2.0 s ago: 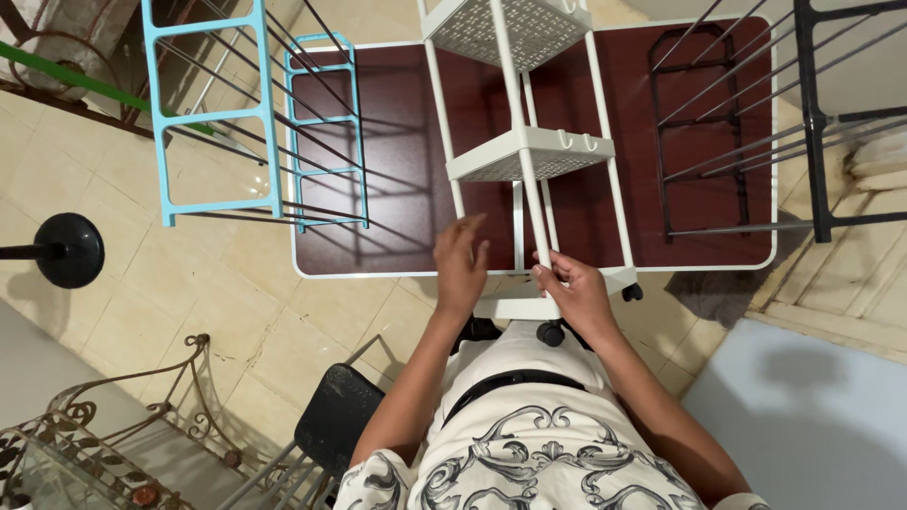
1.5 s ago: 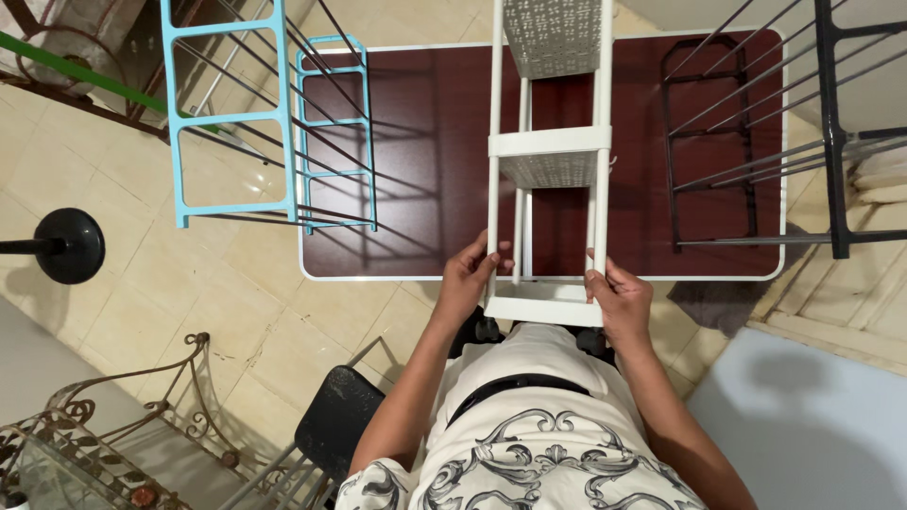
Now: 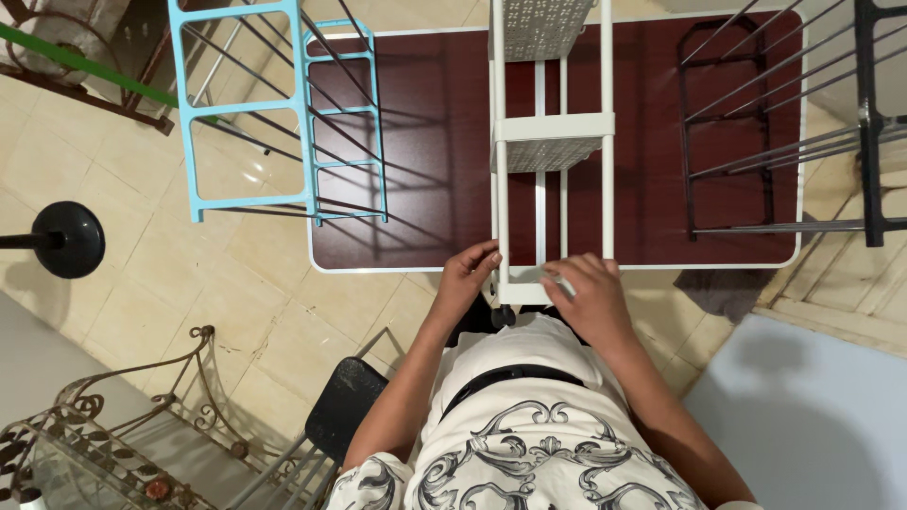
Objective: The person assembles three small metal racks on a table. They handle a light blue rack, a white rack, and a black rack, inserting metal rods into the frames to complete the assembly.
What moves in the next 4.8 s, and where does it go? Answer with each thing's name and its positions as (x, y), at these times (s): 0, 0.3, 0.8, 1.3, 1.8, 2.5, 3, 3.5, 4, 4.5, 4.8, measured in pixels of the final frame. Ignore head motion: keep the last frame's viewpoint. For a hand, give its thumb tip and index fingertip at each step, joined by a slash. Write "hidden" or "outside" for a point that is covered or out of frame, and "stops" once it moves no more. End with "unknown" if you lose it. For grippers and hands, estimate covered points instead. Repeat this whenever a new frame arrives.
white wheeled shelf rack: (553, 142) (558, 142) (580, 131) (574, 130) (529, 136) (528, 136) (531, 138) (539, 137) (522, 131) stops
left hand: (498, 256)/(501, 243) (508, 253)/(512, 243) (480, 245)/(459, 221) (475, 251)/(477, 238) (462, 264)/(458, 250) (465, 251)/(457, 237) (448, 245)/(455, 239) (465, 248)/(466, 239) (502, 266)/(503, 236) (528, 266)/(526, 236) (467, 239)/(449, 209)
right hand: (541, 282)/(545, 267) (528, 295)/(537, 285) (596, 275)/(598, 273) (644, 272)/(646, 282) (631, 261)/(625, 272) (610, 249)/(592, 254) (605, 235)/(622, 214) (611, 229)/(621, 209) (602, 231)/(606, 213) (597, 229)/(598, 214) (593, 228)/(599, 213)

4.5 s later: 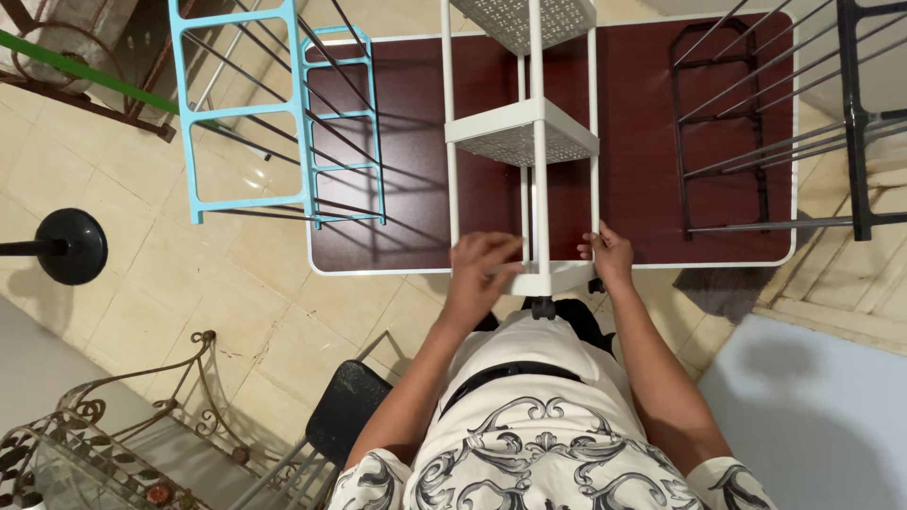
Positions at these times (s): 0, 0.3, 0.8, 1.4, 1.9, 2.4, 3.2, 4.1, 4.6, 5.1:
white wheeled shelf rack: (523, 136) (518, 136) (520, 131) (522, 139) (521, 139) (533, 135) (567, 131) (495, 128) (487, 125) (483, 116)
left hand: (522, 269)/(521, 239) (464, 242)/(446, 213) (471, 247)/(462, 217) (487, 248)/(482, 218) (487, 247)/(482, 219) (504, 252)/(502, 218) (491, 257)/(476, 234) (436, 261)/(432, 241) (436, 251)/(432, 232) (437, 245)/(429, 222)
right hand: (593, 232)/(594, 218) (589, 232)/(595, 217) (569, 230)/(578, 198) (570, 233)/(584, 195) (572, 234)/(587, 199) (595, 229)/(598, 204) (648, 222)/(647, 201) (586, 220)/(591, 201) (585, 210)/(582, 206) (573, 205)/(588, 182)

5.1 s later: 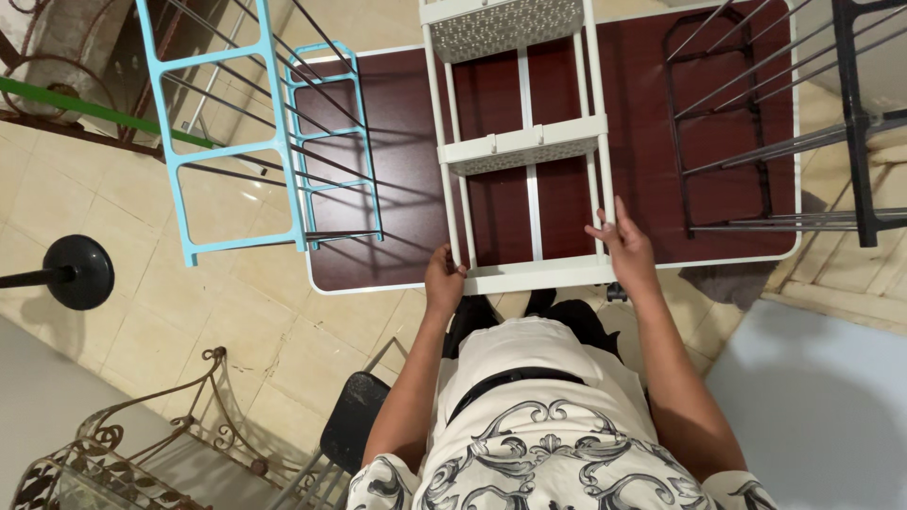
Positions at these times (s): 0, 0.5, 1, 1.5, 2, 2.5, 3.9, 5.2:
white wheeled shelf rack: (522, 147) (530, 149) (546, 165) (558, 167) (575, 191) stops
black rack with metal rods: (787, 113) (787, 113) (787, 113) (787, 113) (787, 113) (787, 113) (708, 142) (703, 150)
left hand: (461, 266)/(450, 243) (464, 262)/(453, 242) (460, 271)/(451, 236) (467, 262)/(454, 232) (519, 254)/(506, 221) (552, 240)/(547, 204) (629, 204)/(628, 180) (633, 203)/(655, 195)
right hand: (605, 220)/(617, 193) (601, 227)/(614, 195) (589, 244)/(599, 211) (590, 245)/(601, 209) (625, 247)/(651, 206) (749, 248)/(781, 207) (845, 223)/(858, 188) (862, 227)/(898, 176)

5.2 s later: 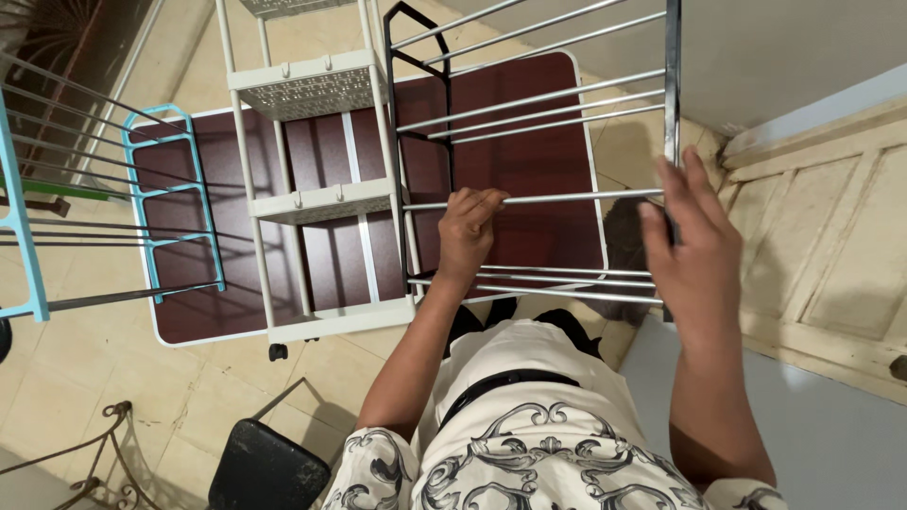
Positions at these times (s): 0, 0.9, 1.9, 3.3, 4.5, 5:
black rack with metal rods: (536, 153) (497, 152) (502, 167) (448, 166) (500, 159) (502, 151)
left hand: (492, 203)/(505, 195) (475, 223)/(489, 203) (404, 241)/(390, 214) (501, 252)/(488, 209) (464, 236)/(447, 204) (471, 228)/(460, 202)
right hand: (646, 212)/(661, 167) (614, 201)/(608, 185) (615, 211)/(612, 200) (519, 224)/(515, 212) (564, 203)/(562, 187) (578, 220)/(585, 186)

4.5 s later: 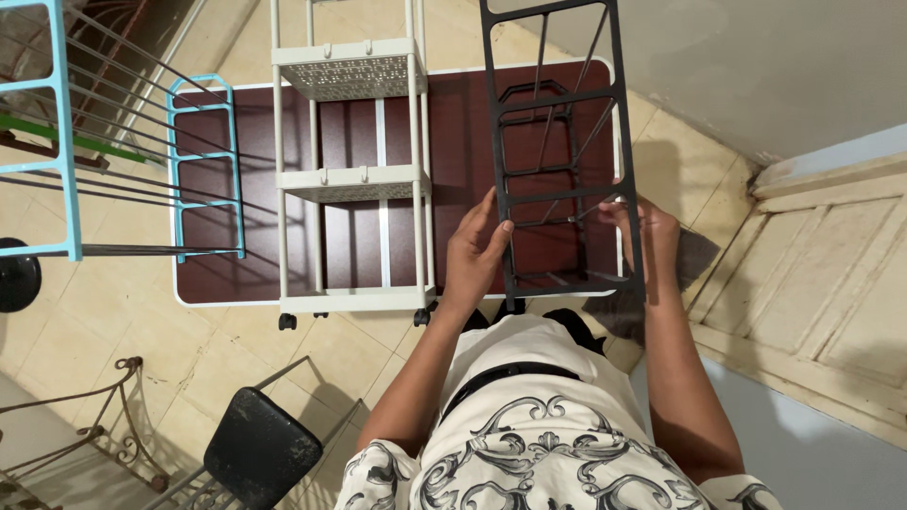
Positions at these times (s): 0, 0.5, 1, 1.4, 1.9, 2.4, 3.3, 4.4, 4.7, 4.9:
black rack with metal rods: (556, 149) (561, 140) (562, 143) (567, 146) (556, 153) (569, 172) (586, 179) (537, 174) stops
left hand: (511, 223)/(497, 189) (519, 216)/(510, 189) (514, 217)/(514, 191) (514, 214)/(515, 200) (528, 211)/(539, 200) (540, 229)/(556, 217) (467, 241)/(474, 219) (440, 232)/(457, 217) stops
right hand: (615, 201)/(614, 184) (632, 218)/(644, 185) (636, 219)/(636, 184) (642, 228)/(639, 192) (673, 229)/(679, 199) (603, 241)/(645, 195) (682, 240)/(692, 203) (640, 217)/(639, 212) (633, 213)/(631, 210) (632, 214)/(630, 211)

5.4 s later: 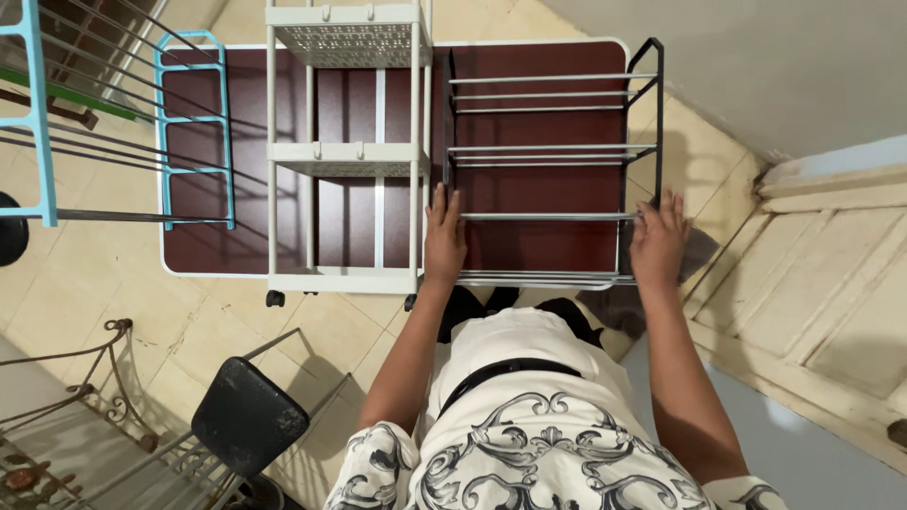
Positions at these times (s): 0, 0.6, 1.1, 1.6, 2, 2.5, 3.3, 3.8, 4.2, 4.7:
black rack with metal rods: (553, 169) (552, 169) (553, 161) (529, 156) (530, 154) (543, 148) (560, 143) (601, 142) (626, 140) (641, 140)
left hand: (459, 220)/(457, 189) (451, 239)/(442, 216) (461, 234)/(456, 204) (439, 232)/(424, 200) (464, 240)/(454, 202) (490, 241)/(472, 192) (511, 235)/(501, 192) (556, 233)/(544, 181) (580, 234)/(563, 175) (599, 236)/(580, 172)
right hand: (641, 218)/(638, 205) (537, 226)/(532, 208) (561, 211)/(549, 204) (587, 213)/(579, 200) (588, 205)/(580, 204) (579, 210)/(578, 198) (625, 206)/(644, 172) (677, 197)/(692, 165) (704, 196)/(719, 164) (723, 189)/(737, 161)

